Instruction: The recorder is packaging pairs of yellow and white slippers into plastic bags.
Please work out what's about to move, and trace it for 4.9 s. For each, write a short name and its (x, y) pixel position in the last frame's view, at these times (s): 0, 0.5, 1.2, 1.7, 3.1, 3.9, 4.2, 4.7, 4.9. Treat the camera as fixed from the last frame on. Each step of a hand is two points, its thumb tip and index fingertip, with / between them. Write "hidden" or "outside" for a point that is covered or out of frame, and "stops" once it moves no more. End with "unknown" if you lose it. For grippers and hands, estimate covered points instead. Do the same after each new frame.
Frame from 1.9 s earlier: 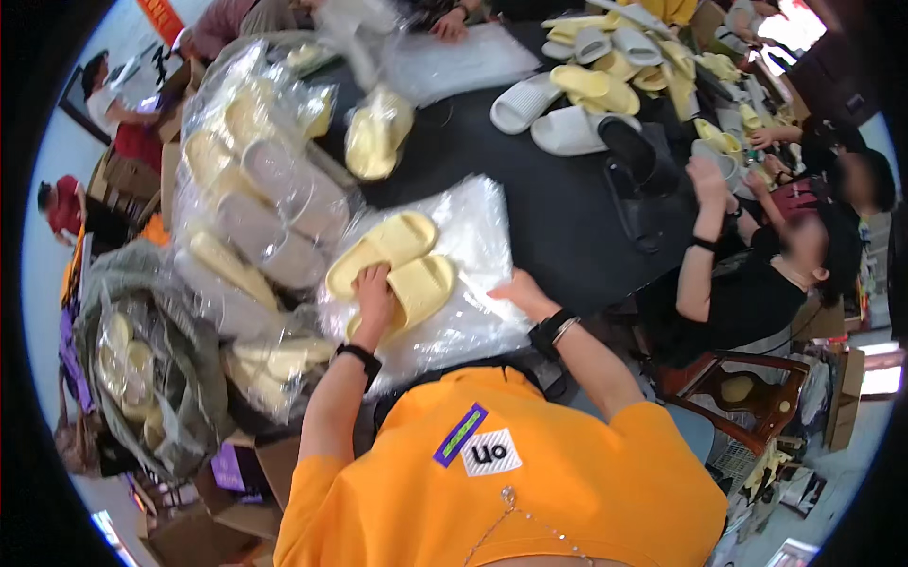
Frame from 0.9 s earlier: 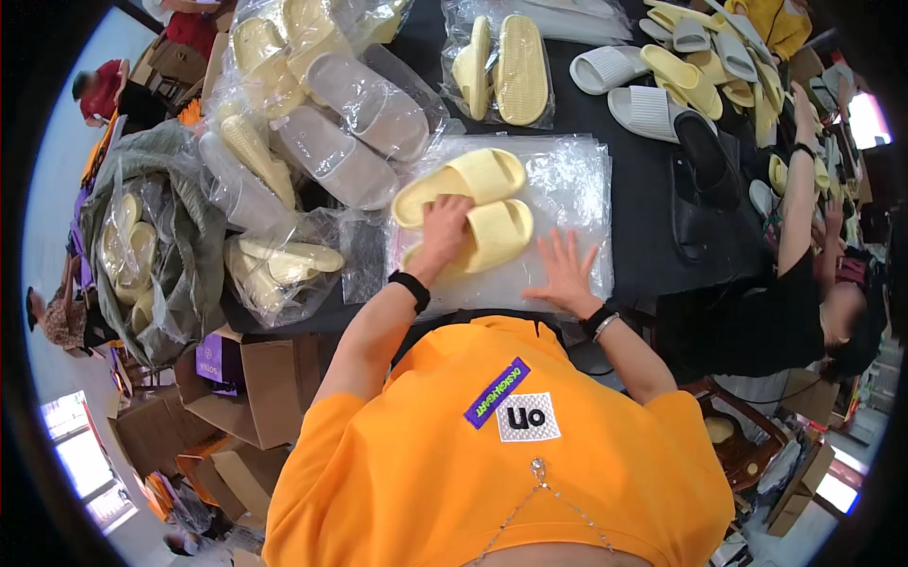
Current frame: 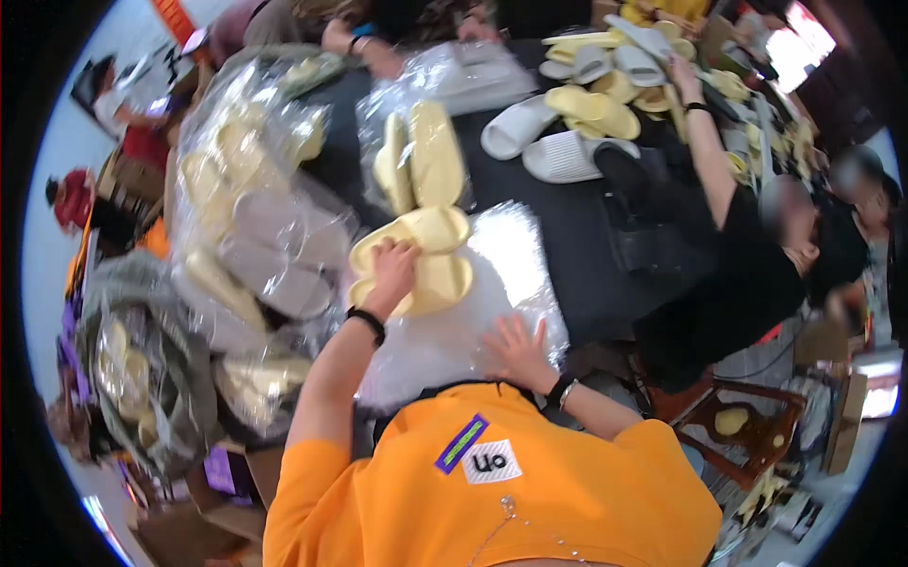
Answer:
pair of yellow slippers: (414, 262) (524, 170) (540, 143) stops
pair of yellow slippers: (420, 156) (420, 156) (421, 160) (427, 176) (437, 295) (447, 293) (435, 307) (439, 299) (418, 300)
clear plastic bag: (414, 152) (414, 152) (416, 153) (426, 168) (425, 301) (436, 300) (427, 314) (442, 306) (443, 306)
left hand: (410, 262)/(417, 256) (514, 184)/(524, 153) (418, 192)/(374, 177) (386, 190)/(384, 176) (365, 356)/(361, 343) (403, 325)/(408, 293) (410, 327)/(415, 297) (434, 306)/(435, 287) (413, 309)/(417, 293)
right hand: (487, 377)/(487, 335) (491, 379)/(494, 332) (492, 379)/(493, 334) (498, 377)/(496, 333) (498, 270)/(512, 245) (499, 285)/(503, 273) (492, 297)/(494, 282) (534, 288)/(529, 290) (540, 295)/(539, 298)

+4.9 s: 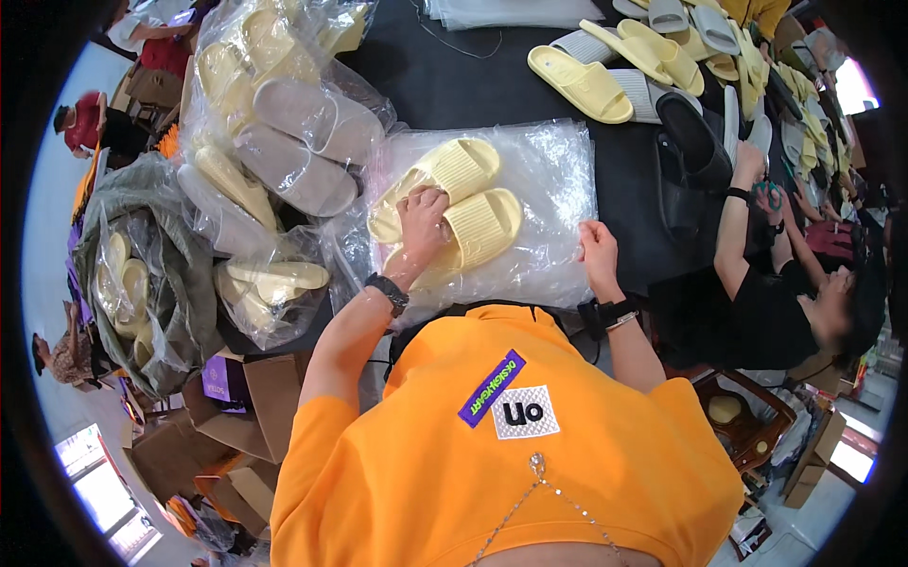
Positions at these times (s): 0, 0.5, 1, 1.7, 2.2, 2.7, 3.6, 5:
pair of yellow slippers: (447, 210) (454, 226) (454, 224) (499, 227) (411, 239) (301, 186) (471, 189) (435, 189)
left hand: (442, 219)/(449, 201) (449, 229)/(461, 215) (450, 234)/(463, 217) (498, 234)/(509, 217) (401, 250)/(407, 234) (287, 208)/(282, 190) (455, 202)/(459, 185) (423, 208)/(426, 192)
right hand: (580, 226)/(578, 230) (533, 154)/(539, 154) (547, 139)/(550, 137) (590, 244)/(588, 243) (598, 235)/(598, 237) (598, 250)/(606, 234) (575, 263)/(572, 248) (580, 267)/(584, 251)

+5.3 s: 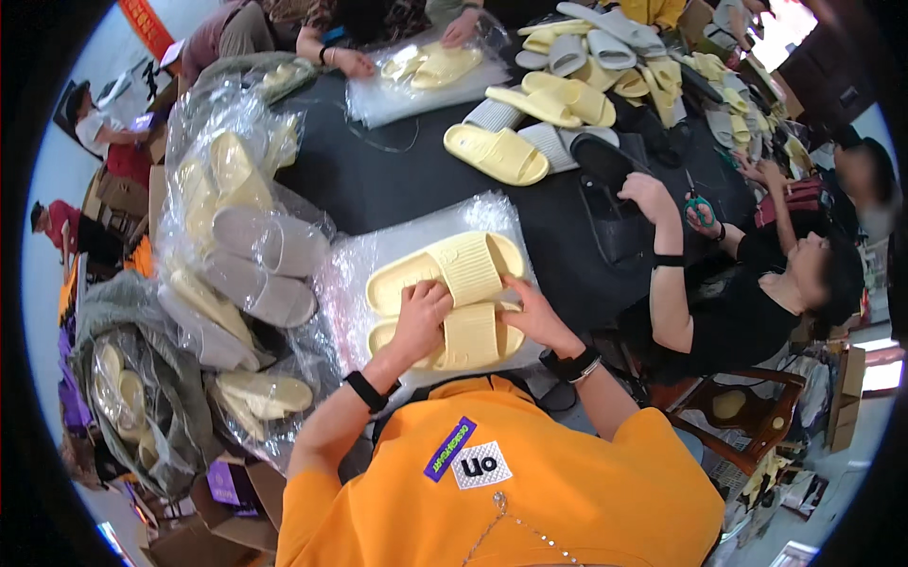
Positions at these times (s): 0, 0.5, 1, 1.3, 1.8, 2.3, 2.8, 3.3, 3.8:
pair of yellow slippers: (447, 302) (544, 130) (554, 178) stops
pair of yellow slippers: (261, 398) (261, 398) (261, 398) (261, 398) (261, 398) (261, 398) (262, 382) (286, 363) (347, 293)
clear plastic bag: (267, 407) (267, 407) (267, 407) (267, 407) (267, 407) (267, 407) (279, 382) (285, 379) (347, 314)
left hand: (443, 317)/(449, 303) (391, 298)/(384, 274) (320, 384)/(301, 367) (394, 333)/(375, 302) (440, 297)/(424, 269) (241, 415)/(220, 416) (260, 406)/(260, 397) (256, 359)/(224, 364) (330, 313)/(326, 296)
right hand: (501, 313)/(500, 279) (570, 179)/(601, 159) (518, 266)/(519, 246) (524, 265)/(526, 246) (492, 319)/(486, 286) (497, 337)/(490, 299) (502, 322)/(496, 291) (492, 336)/(480, 301) (481, 330)/(474, 298)

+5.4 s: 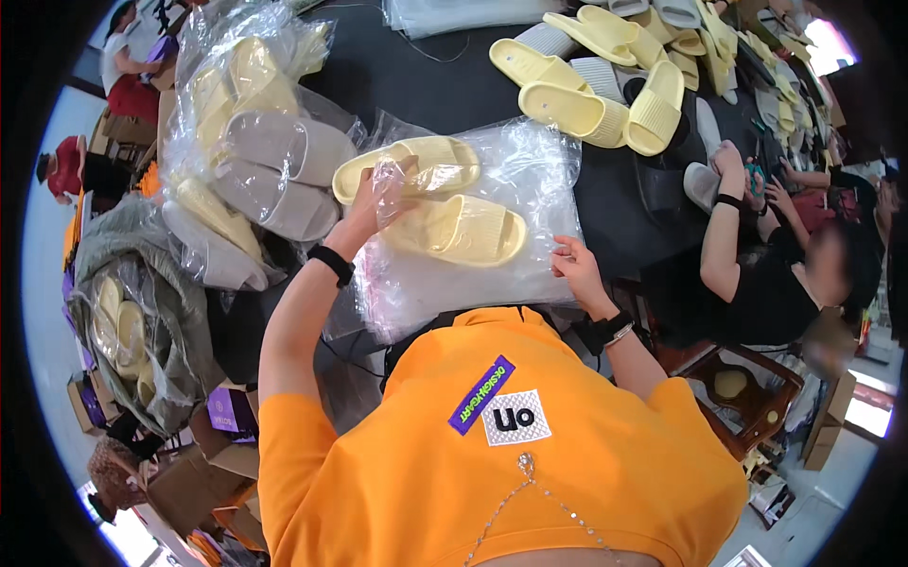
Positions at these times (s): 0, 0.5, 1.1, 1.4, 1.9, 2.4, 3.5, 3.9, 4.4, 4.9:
pair of yellow slippers: (431, 200) (454, 215) (439, 200) (456, 222) (469, 205) (489, 206) (469, 189) (480, 194) (408, 224) (293, 245)
clear plastic bag: (457, 203) (454, 216) (454, 210) (457, 220) (465, 207) (480, 202) (465, 188) (473, 208) (471, 215) (462, 218)
left hand: (412, 195)/(410, 162) (444, 217)/(449, 204) (436, 207)/(435, 190) (452, 229)/(462, 213) (466, 231)/(471, 213) (486, 228)/(492, 208) (467, 200)/(470, 185) (480, 206)/(485, 189) (399, 235)/(402, 220) (281, 255)/(272, 228)
right hand: (555, 256)/(554, 239) (527, 245)/(529, 220) (563, 248)/(569, 233) (560, 237)/(565, 219) (456, 248)/(450, 209) (403, 256)/(400, 250) (564, 204)/(563, 200) (577, 229)/(579, 241) (585, 228)/(585, 243) (581, 233)/(582, 235)

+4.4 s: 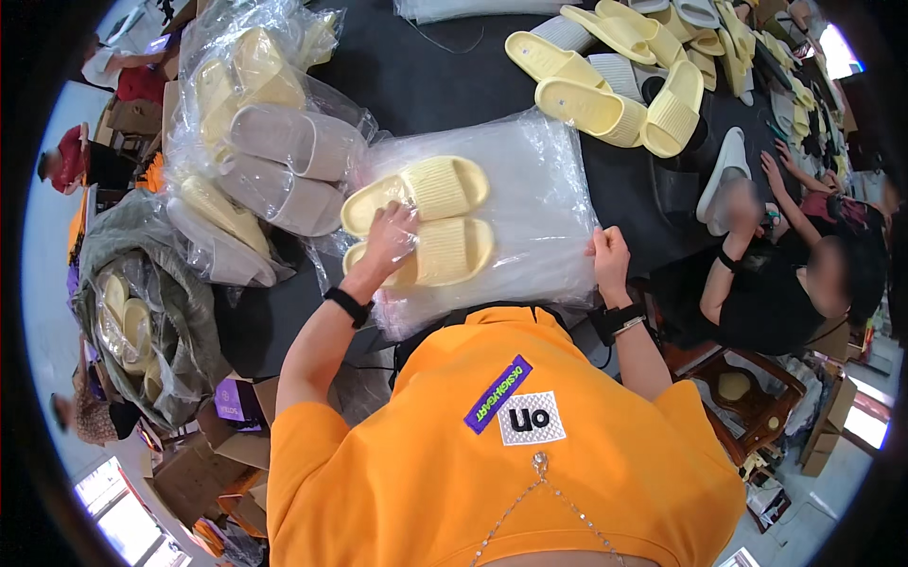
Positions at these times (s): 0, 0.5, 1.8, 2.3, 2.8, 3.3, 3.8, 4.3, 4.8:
pair of yellow slippers: (418, 223) (301, 247) (435, 243) (428, 209) (453, 191) (461, 203) (458, 178) (515, 138) (618, 44)
left hand: (409, 233)/(413, 217) (289, 256)/(279, 229) (428, 257)/(430, 242) (409, 219)/(409, 207) (450, 199)/(453, 190) (451, 209)/(451, 201) (447, 189)/(450, 179) (475, 172)/(480, 152) (268, 171)/(243, 155)
right hand: (598, 230)/(597, 245) (594, 235)/(595, 237) (575, 251)/(575, 228) (576, 250)/(584, 219) (544, 175)/(550, 136) (518, 192)/(522, 162) (521, 197)/(539, 142) (571, 168)/(570, 130) (592, 151)/(592, 128)

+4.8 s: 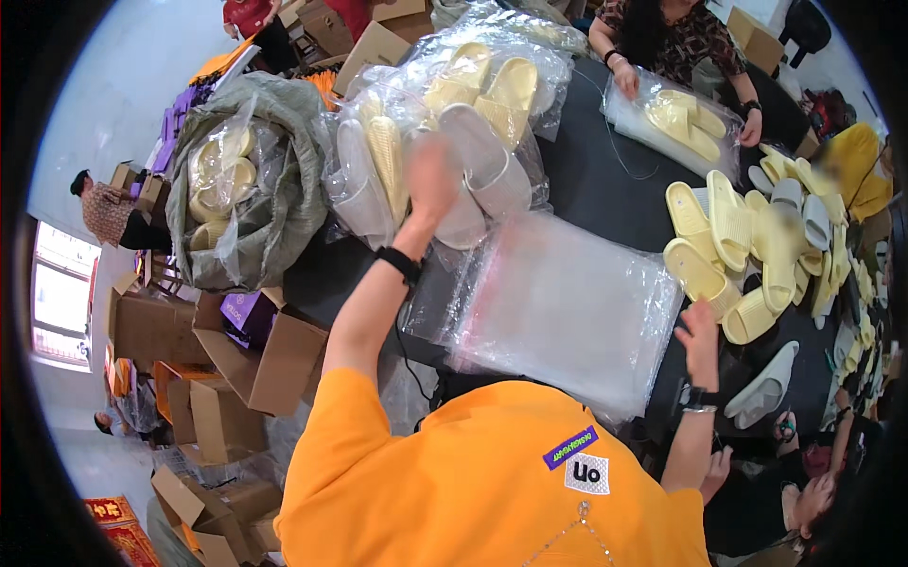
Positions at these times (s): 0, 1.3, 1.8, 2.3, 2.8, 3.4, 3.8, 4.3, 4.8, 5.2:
pair of white slippers: (468, 176) (493, 122) (572, 276) (580, 309) (576, 310) (563, 300) (460, 257) (588, 233) (547, 232) (539, 307)
clear plastic bag: (471, 173) (494, 116) (572, 266) (569, 309) (569, 311) (565, 309) (563, 310) (563, 326) (570, 320) (567, 311)
left hand: (455, 165)/(447, 138) (442, 36)/(439, 36) (593, 172)/(592, 163) (497, 272)/(503, 260) (537, 303)/(560, 282) (555, 308)/(567, 299) (448, 265)/(454, 252) (559, 243)/(568, 215) (554, 245)/(561, 237) (534, 314)/(542, 308)
right hand: (691, 312)/(699, 294) (604, 345)/(605, 330) (622, 331)/(625, 311) (638, 346)/(641, 335) (634, 349)/(639, 333) (628, 369)/(628, 368) (637, 374)/(638, 373) (614, 385)/(622, 366) (610, 387)/(616, 369) (633, 374)/(641, 354)

